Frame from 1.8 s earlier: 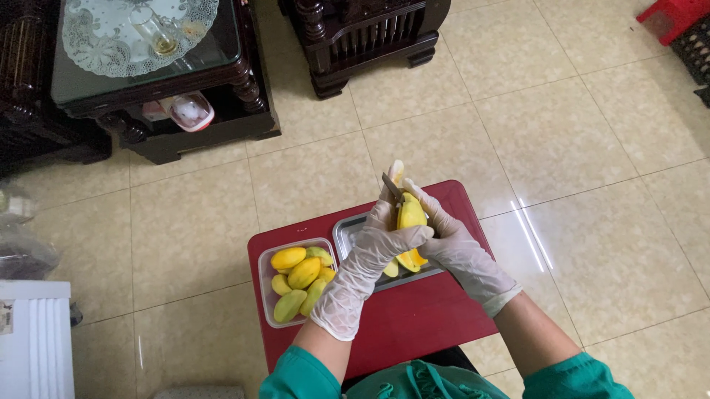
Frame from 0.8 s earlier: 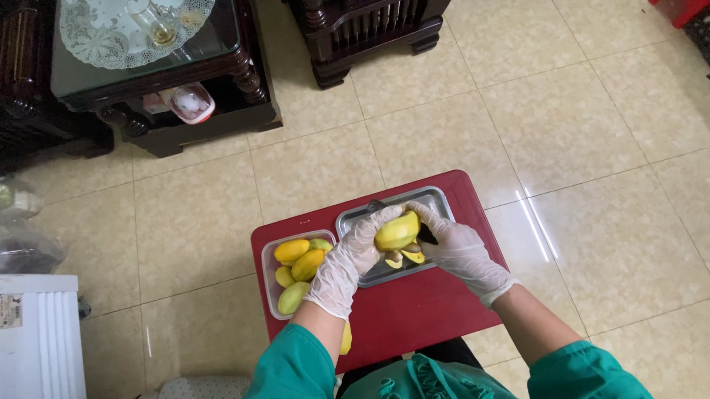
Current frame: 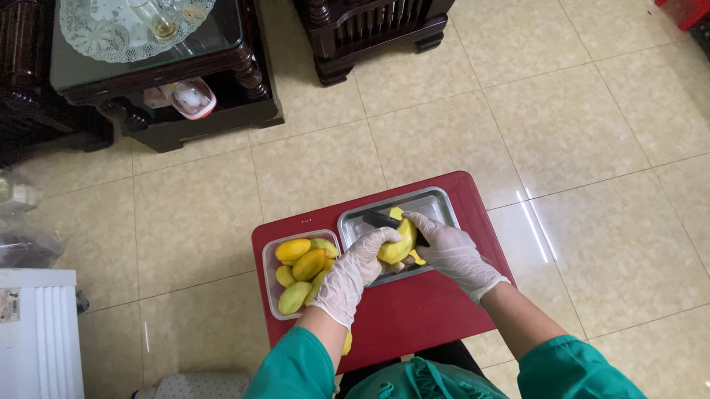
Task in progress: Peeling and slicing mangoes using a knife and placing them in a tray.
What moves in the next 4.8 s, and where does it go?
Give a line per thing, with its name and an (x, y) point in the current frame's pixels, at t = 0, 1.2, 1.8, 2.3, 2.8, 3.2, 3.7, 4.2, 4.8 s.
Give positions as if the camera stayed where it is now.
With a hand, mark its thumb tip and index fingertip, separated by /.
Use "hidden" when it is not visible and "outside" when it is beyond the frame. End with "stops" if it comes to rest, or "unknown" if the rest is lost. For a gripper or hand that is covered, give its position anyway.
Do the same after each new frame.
dark-bladed knife: (395, 225) (463, 221) (412, 206) (407, 219) (401, 213) (400, 205) (397, 202) (397, 189) (412, 195)
peeled yellow mango: (397, 243) (366, 246) (379, 180) (372, 166) (377, 171) (381, 171) (380, 175) (392, 186) (402, 184)
left hand: (404, 237)/(403, 232) (371, 234)/(360, 235) (362, 157)/(373, 143) (343, 139)/(361, 123) (341, 141)/(373, 131) (350, 148)/(365, 131) (351, 148)/(365, 131) (370, 144)/(397, 148) (410, 195)/(408, 172)
right hand: (417, 251)/(408, 216) (462, 241)/(462, 217) (416, 228)/(413, 173) (405, 246)/(411, 183) (401, 236)/(405, 181) (398, 227)/(404, 175) (392, 224)/(400, 168) (398, 222)/(403, 172) (420, 224)/(426, 157)

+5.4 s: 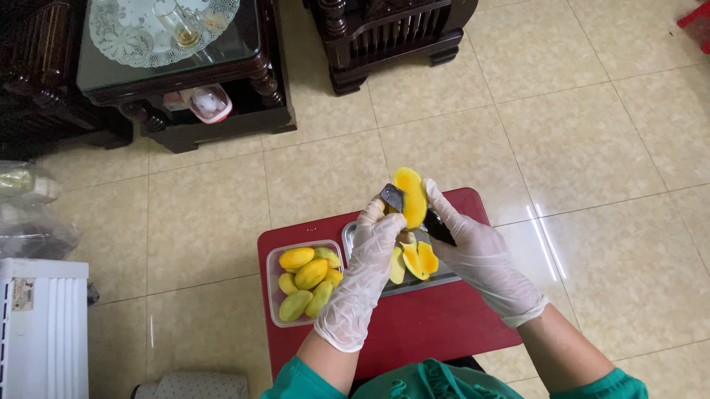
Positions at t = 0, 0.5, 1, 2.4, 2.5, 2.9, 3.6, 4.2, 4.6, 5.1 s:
dark-bladed knife: (422, 216) (409, 213) (413, 211) (427, 231) (426, 249) (438, 250) (420, 254) (416, 236) (424, 234) (416, 230)
peeled yellow mango: (402, 205) (397, 197) (396, 204) (378, 245) (376, 242) (381, 232) (397, 213) (412, 221) (402, 225) (404, 249)
left hand: (405, 220)/(405, 196) (396, 219)/(393, 190) (393, 223)/(397, 198) (374, 260)/(376, 241) (373, 259)/(374, 235) (379, 248)/(383, 222) (394, 223)/(383, 218) (404, 236)/(408, 230) (398, 238)/(396, 230) (400, 261)/(404, 243)
right hand: (429, 238)/(426, 183) (431, 240)/(417, 184) (424, 234)/(416, 181) (435, 248)/(431, 229) (431, 265)/(430, 247) (432, 266)/(439, 239) (421, 278)/(426, 224) (413, 258)/(422, 201) (423, 254)/(433, 200) (415, 245)/(419, 206)

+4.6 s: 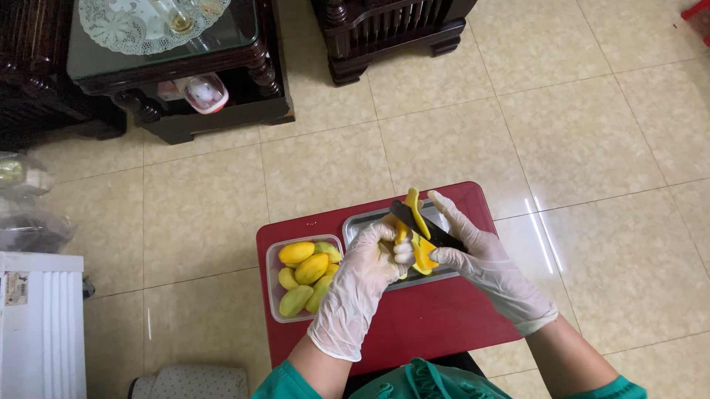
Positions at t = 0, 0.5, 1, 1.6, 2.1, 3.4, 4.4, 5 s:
dark-bladed knife: (428, 228) (420, 224) (447, 233) (450, 281) (465, 286) (451, 292) (441, 298) (440, 295)
peeled yellow mango: (406, 219) (407, 243) (399, 248) (347, 308) (332, 349) (324, 336) (320, 340) (337, 283)
pale mango slice: hidden hidden hidden (337, 345) (337, 345) (337, 345) (318, 337) (335, 282)
left hand: (402, 233)/(400, 224) (402, 255)/(407, 237) (395, 265)/(405, 234) (343, 327)/(340, 302) (333, 353)/(329, 337) (336, 349)/(322, 343) (326, 353)/(314, 328) (347, 297)/(330, 274)
right hand: (427, 249)/(437, 194) (418, 240)/(423, 200) (438, 228)/(435, 210) (429, 256)/(432, 273) (449, 270)/(453, 269) (439, 280)/(435, 279) (433, 292)/(435, 293) (431, 290)/(431, 289)

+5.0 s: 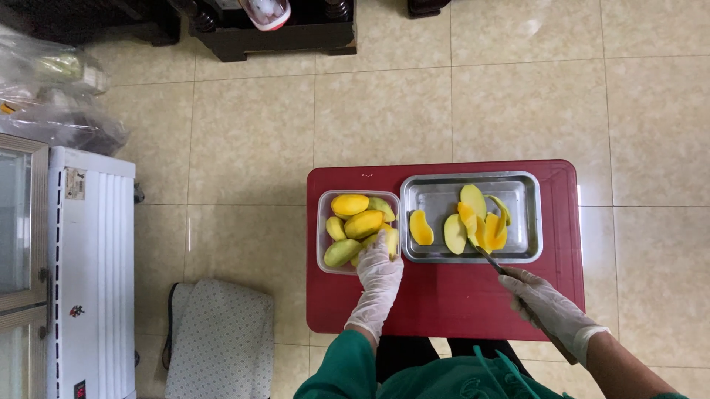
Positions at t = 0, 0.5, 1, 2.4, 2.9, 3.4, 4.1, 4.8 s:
dark-bladed knife: (510, 282) (512, 285) (507, 279) (557, 244) (619, 300) (566, 278) (561, 278) (552, 278)
peeled yellow-green mango: (342, 253) (341, 249) (344, 250) (536, 237) (510, 207) (538, 219) (545, 229) (558, 243)
left hand: (396, 257)/(380, 230) (351, 244)/(348, 229) (344, 246)/(339, 218) (504, 216)/(495, 187) (473, 168)/(493, 170) (520, 175)/(539, 181) (524, 179)/(531, 193) (539, 193)/(553, 190)
right hand: (504, 275)/(498, 272) (505, 280)/(499, 277) (501, 275)/(493, 262) (538, 229)/(526, 224) (610, 270)/(610, 205) (539, 305)/(563, 209) (545, 299)/(565, 211) (549, 308)/(564, 228)

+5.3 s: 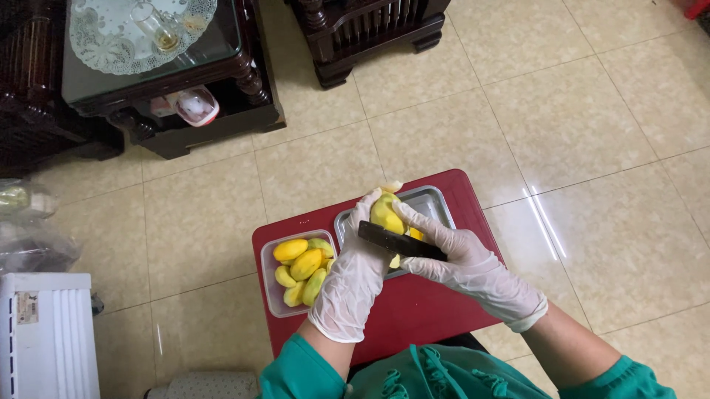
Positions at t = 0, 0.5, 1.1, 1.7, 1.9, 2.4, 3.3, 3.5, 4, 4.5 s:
dark-bladed knife: (406, 244) (405, 239) (402, 234) (383, 227) (380, 224) (376, 221) (396, 226) (402, 228) (403, 221) (403, 222)
peeled yellow-green mango: (387, 216) (388, 217) (385, 214) (383, 218) (385, 222) (384, 232) (396, 231) (392, 233) stops
left hand: (382, 187)/(387, 199) (379, 188)/(385, 191) (372, 187)/(383, 181) (366, 179)/(373, 175) (368, 184)/(377, 181) (366, 196)/(388, 189) (410, 225)/(393, 186) (393, 215)/(395, 192) (393, 214)/(395, 195) (407, 223)/(408, 208)
right hand: (395, 264)/(391, 204) (402, 261)/(398, 207) (400, 253)/(393, 203) (384, 248)/(385, 193) (387, 248)/(386, 195) (386, 247)/(379, 196) (392, 256)/(388, 193) (394, 252)/(388, 195) (394, 243)/(394, 190) (409, 250)/(402, 192)

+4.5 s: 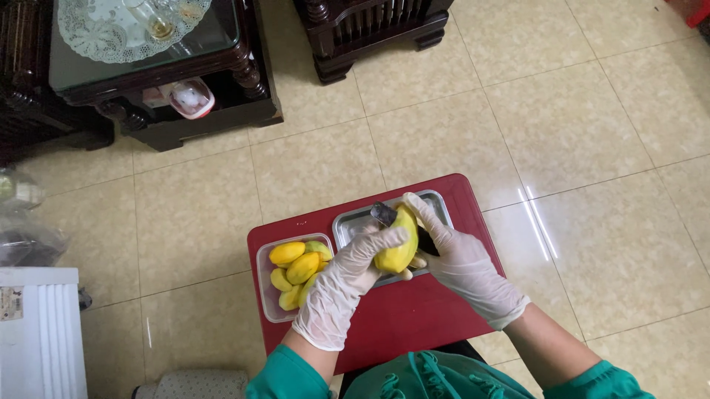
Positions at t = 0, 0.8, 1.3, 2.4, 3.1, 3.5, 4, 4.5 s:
dark-bladed knife: (408, 228) (441, 199) (407, 217) (439, 229) (437, 248) (437, 253) (432, 248) (433, 238)
peeled yellow-green mango: (397, 243) (374, 256) (390, 232) (372, 219) (397, 199) (403, 205) (403, 215) (413, 222)
left hand: (415, 232)/(414, 214) (383, 254)/(392, 229) (400, 210)/(385, 201) (358, 199)/(368, 194) (381, 172)/(387, 162) (393, 178)/(398, 168) (394, 186)/(400, 175) (413, 180)/(418, 188)
right hand: (414, 258)/(409, 198) (424, 225)/(420, 190) (390, 241)/(403, 193) (424, 218)/(433, 203) (434, 271)/(436, 212) (434, 276)/(437, 218) (429, 267)/(431, 212) (421, 253)/(427, 198)

